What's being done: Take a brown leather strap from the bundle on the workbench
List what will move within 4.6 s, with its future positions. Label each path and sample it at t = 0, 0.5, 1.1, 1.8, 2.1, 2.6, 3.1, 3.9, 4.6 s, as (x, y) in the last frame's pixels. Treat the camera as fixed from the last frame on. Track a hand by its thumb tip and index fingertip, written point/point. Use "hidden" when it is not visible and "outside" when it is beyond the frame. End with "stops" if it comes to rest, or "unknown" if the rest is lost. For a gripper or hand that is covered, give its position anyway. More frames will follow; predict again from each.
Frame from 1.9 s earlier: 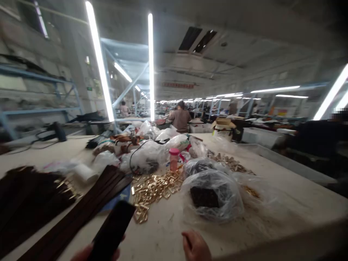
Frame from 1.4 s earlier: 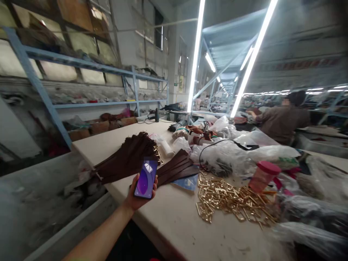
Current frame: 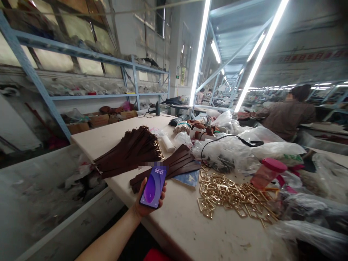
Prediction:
black smartphone: (154, 186) (176, 192) (179, 196) (177, 194) (178, 194) stops
left hand: (148, 178)/(166, 183) (170, 183)/(187, 190) (173, 186)/(186, 190) (172, 184)/(190, 198) (172, 184)/(190, 196) (173, 184)/(191, 198) stops

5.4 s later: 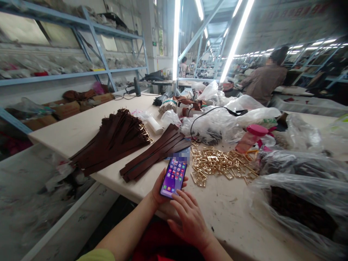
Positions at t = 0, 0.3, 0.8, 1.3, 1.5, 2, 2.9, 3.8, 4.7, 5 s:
right hand: (171, 220)/(170, 204) (174, 216)/(172, 198) (168, 216)/(167, 198) (174, 218)/(173, 202) (175, 218)/(175, 202) (178, 217)/(177, 201) (177, 217)/(176, 202) (184, 208)/(184, 195) (186, 208)/(185, 194) (187, 207)/(186, 193)

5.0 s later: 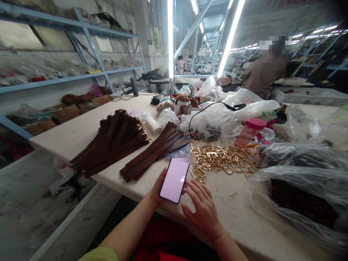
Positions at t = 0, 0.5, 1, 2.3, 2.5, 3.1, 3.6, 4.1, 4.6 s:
right hand: (185, 203)/(184, 190) (185, 191)/(187, 177) (185, 188)/(186, 174) (166, 225)/(166, 204) (164, 236)/(163, 215) (168, 227)/(167, 210) (177, 214)/(176, 196) (171, 227)/(169, 209) (178, 215)/(177, 196)

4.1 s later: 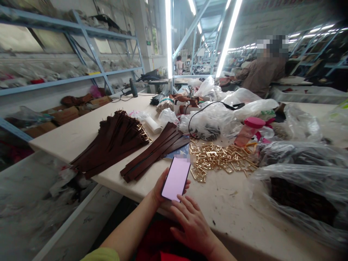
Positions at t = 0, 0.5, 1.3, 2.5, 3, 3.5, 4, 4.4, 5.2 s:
right hand: (172, 227)/(169, 209) (178, 214)/(177, 195) (179, 209)/(178, 191) (185, 189)/(187, 171) (171, 231)/(168, 207) (174, 237)/(172, 215) (183, 225)/(179, 205) (191, 210)/(189, 197) (197, 201)/(194, 205)

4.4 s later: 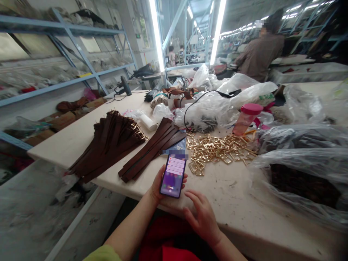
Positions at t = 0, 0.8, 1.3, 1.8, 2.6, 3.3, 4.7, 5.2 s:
right hand: (187, 207)/(185, 194) (193, 197)/(191, 202) (192, 199)/(191, 204) stops

